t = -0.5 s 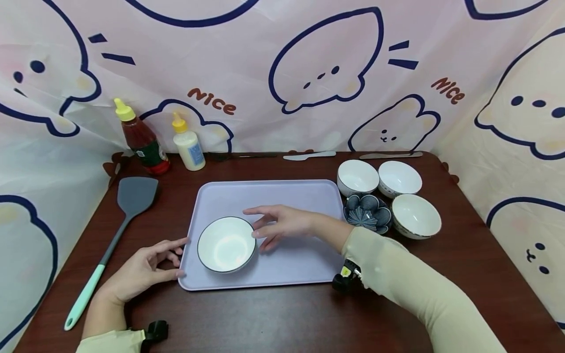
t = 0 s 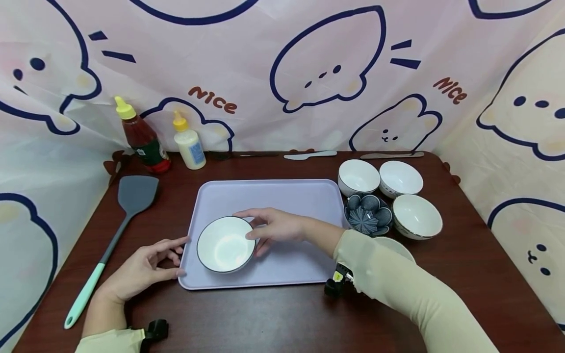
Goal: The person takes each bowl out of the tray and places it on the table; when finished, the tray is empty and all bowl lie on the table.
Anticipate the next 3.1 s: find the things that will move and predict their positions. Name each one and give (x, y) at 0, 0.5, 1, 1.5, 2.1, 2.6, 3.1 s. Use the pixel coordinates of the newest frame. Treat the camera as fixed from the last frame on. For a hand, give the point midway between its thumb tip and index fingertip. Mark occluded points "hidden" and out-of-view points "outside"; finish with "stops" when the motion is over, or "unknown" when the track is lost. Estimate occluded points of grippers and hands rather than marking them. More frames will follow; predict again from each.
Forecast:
white bowl with dark rim: (226, 245) (242, 241) (288, 236) (323, 240) (386, 257) (438, 252) (456, 256)
right hand: (234, 229) (251, 223) (295, 218) (331, 220) (390, 231) (438, 228) (451, 234)

